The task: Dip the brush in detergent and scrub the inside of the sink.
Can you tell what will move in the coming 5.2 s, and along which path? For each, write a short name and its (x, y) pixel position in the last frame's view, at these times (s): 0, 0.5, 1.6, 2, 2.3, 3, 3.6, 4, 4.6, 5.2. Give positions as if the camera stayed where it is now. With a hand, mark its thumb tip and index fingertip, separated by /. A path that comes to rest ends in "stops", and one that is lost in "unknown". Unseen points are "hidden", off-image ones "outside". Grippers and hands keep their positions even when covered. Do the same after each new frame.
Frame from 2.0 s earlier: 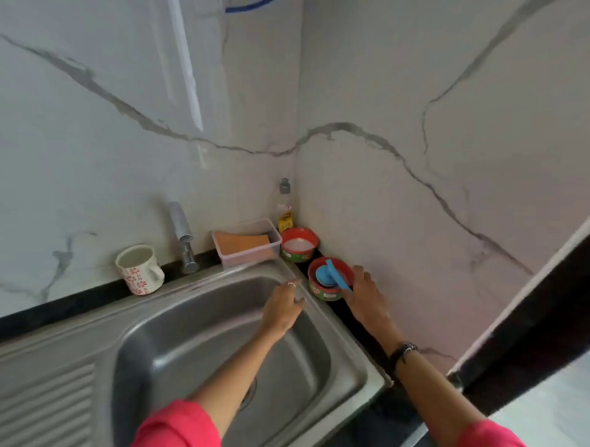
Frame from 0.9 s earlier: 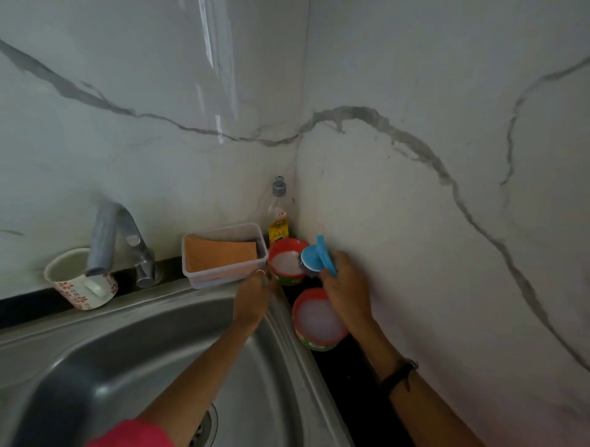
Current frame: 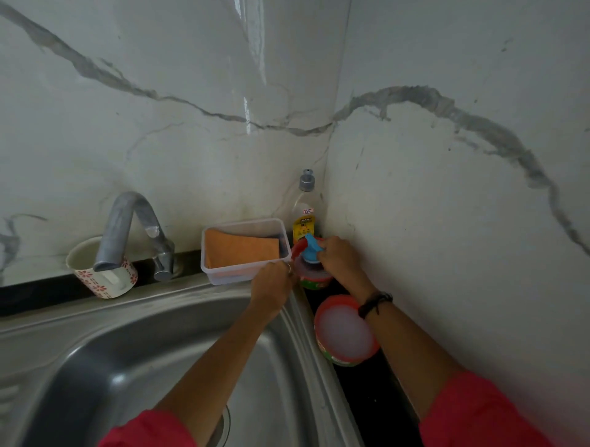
blue scrub brush: (313, 250) (321, 246) (191, 379) (220, 377) (106, 401) (156, 376) (200, 374) (118, 413) (149, 395) (174, 361)
left hand: (298, 269)/(291, 271) (284, 297)/(282, 291) outside/(67, 428) outside/(70, 417) outside/(65, 411) outside/(64, 411) outside/(62, 408) outside/(63, 404) outside/(60, 418) outside/(62, 404)
right hand: (318, 251)/(320, 241) (328, 262)/(331, 237) (182, 399)/(192, 393) (220, 396)/(231, 379) (104, 421)/(118, 404) (161, 387)/(173, 371) (205, 393)/(216, 378) (118, 433)/(137, 408) (146, 418)/(161, 391) (175, 376)/(189, 364)

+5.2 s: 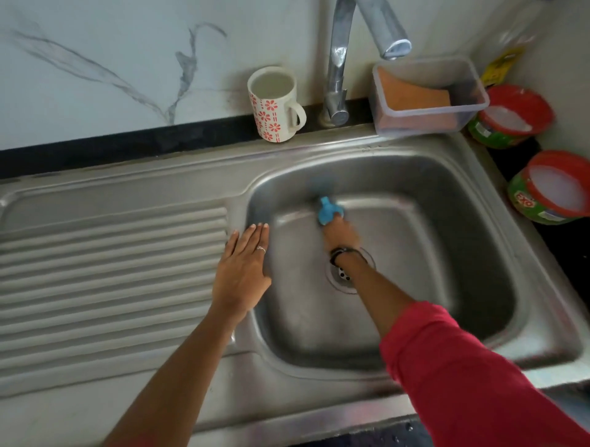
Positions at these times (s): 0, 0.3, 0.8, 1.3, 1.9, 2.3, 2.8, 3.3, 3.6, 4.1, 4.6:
blue scrub brush: (329, 212) (327, 214) (282, 230) (328, 227) (302, 330) (284, 239) (300, 239) (322, 263) (319, 305) (280, 237) (276, 254)
right hand: (336, 224)/(341, 217) (335, 223)/(337, 214) (290, 242)/(294, 231) (337, 235)/(338, 228) (315, 330)/(307, 316) (295, 243)/(295, 237) (309, 242)/(309, 234) (327, 263)/(332, 256) (329, 308)/(329, 298) (288, 243)/(289, 237) (284, 256)/(287, 251)

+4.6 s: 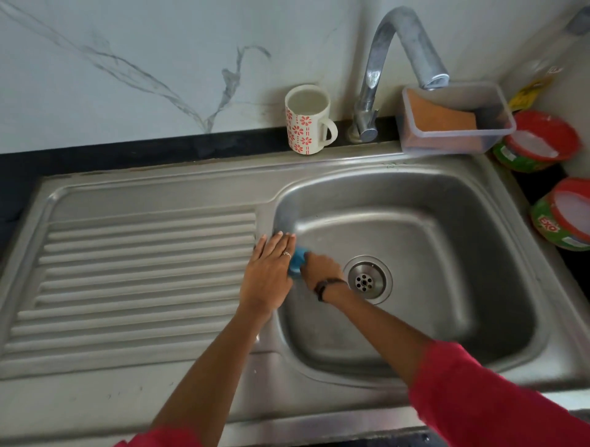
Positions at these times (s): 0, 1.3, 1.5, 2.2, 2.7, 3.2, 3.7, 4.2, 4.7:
blue scrub brush: (298, 260) (341, 226) (301, 253) (345, 239) (373, 251) (408, 261) (569, 147) (545, 125) (536, 130)
left hand: (280, 271)/(289, 238) (276, 276)/(287, 239) (283, 267)/(292, 228) (276, 300)/(282, 254) (272, 292)/(281, 254) (284, 271)/(287, 247) (432, 208)/(437, 203) (516, 162)/(523, 130) (503, 178)/(519, 131)
right hand: (307, 262)/(308, 257) (344, 235)/(348, 230) (310, 260)/(314, 250) (359, 249)/(357, 234) (384, 263)/(386, 251) (415, 269)/(415, 263) (579, 164)/(575, 153) (562, 121)/(553, 129) (551, 126)/(543, 123)

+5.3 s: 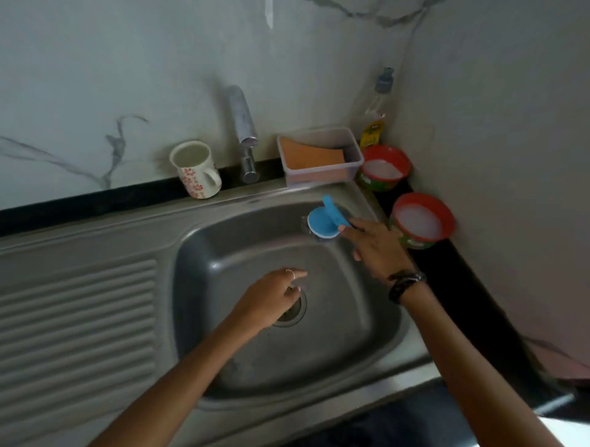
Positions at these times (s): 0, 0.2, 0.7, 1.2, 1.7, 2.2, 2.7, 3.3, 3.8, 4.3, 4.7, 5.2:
blue scrub brush: (329, 218) (302, 304) (265, 349) (234, 372) (244, 372) (318, 346) (301, 270) (312, 259) (324, 254) (336, 295) (339, 280) (347, 247)
left hand: (297, 289)/(305, 271) (252, 357)/(259, 342) (222, 372)/(224, 373) (246, 403)/(220, 406) (247, 405)/(224, 401) (279, 401)/(250, 408) (327, 389)/(321, 366) (329, 391)/(325, 374) (328, 392)/(328, 378) (329, 389)/(327, 374) (327, 390)/(325, 377) (319, 334)/(318, 321)
right hand: (339, 228)/(333, 232) (312, 300)/(312, 308) (269, 340)/(281, 336) (237, 369)/(253, 367) (244, 369)/(265, 364) (319, 339)/(331, 337) (306, 268)/(311, 267) (316, 257)/(323, 256) (330, 255)/(335, 257) (344, 289)/(344, 293) (344, 283)/(343, 285) (357, 243)/(361, 254)

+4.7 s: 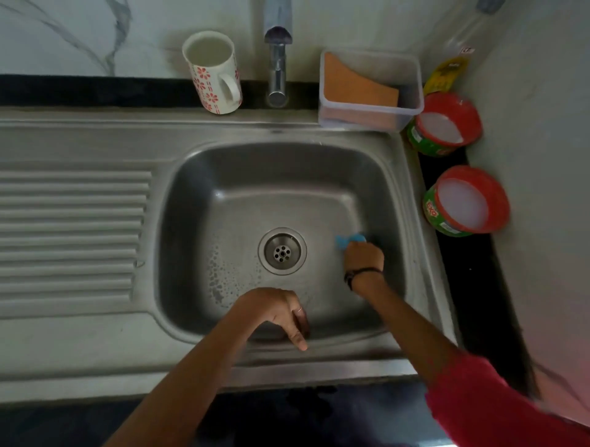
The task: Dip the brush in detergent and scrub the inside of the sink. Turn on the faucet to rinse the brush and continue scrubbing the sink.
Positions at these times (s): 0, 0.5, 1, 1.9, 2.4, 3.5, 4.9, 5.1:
blue scrub brush: (350, 241) (372, 210) (468, 107) (478, 86) (319, 144) (277, 128) (335, 155) (344, 155)
left hand: (307, 348)/(308, 333) (313, 292)/(316, 277) (408, 161)/(426, 118) (373, 180)/(390, 141) (244, 203)/(253, 168) (166, 185)/(164, 178) (312, 109)/(330, 82) (325, 100)/(330, 99)
right hand: (355, 246)/(353, 248) (386, 208)/(386, 223) (481, 109)/(480, 100) (488, 98)/(500, 73) (333, 158)/(331, 158) (272, 139)/(289, 132) (336, 170)/(343, 162) (344, 171)/(351, 161)

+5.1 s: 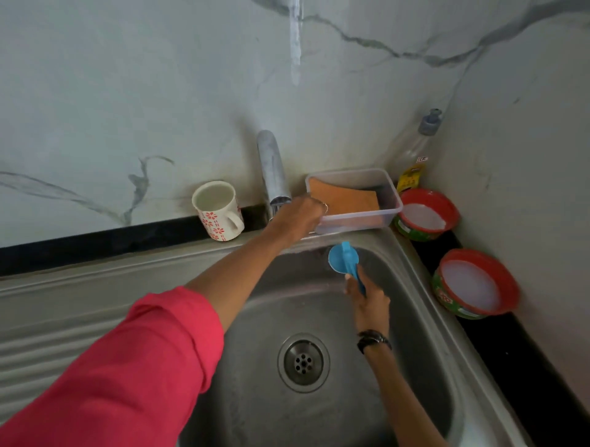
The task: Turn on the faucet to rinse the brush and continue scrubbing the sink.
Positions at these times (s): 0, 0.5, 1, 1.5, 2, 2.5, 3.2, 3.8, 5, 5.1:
blue scrub brush: (346, 259) (316, 241) (315, 236) (357, 232) (370, 229) (390, 254) (402, 270) (442, 352) outside (507, 440)
clear plastic container with orange sponge cloth: (352, 200) (334, 187) (337, 179) (336, 182) (339, 189) (351, 200) stops
left hand: (317, 216)/(321, 213) (294, 204)/(293, 203) (298, 198)/(298, 198) (298, 198)/(299, 200) (302, 206)/(304, 206) (319, 214)/(320, 215) (338, 268)/(341, 228) outside/(418, 446) outside/(415, 444) outside/(414, 445)
right hand: (350, 275)/(353, 262) (321, 254)/(326, 241) (320, 248)/(324, 234) (358, 243)/(366, 232) (372, 239)/(380, 229) (386, 271)/(400, 255) (402, 289)/(416, 269) (440, 385)/(452, 352) outside outside/(514, 420)

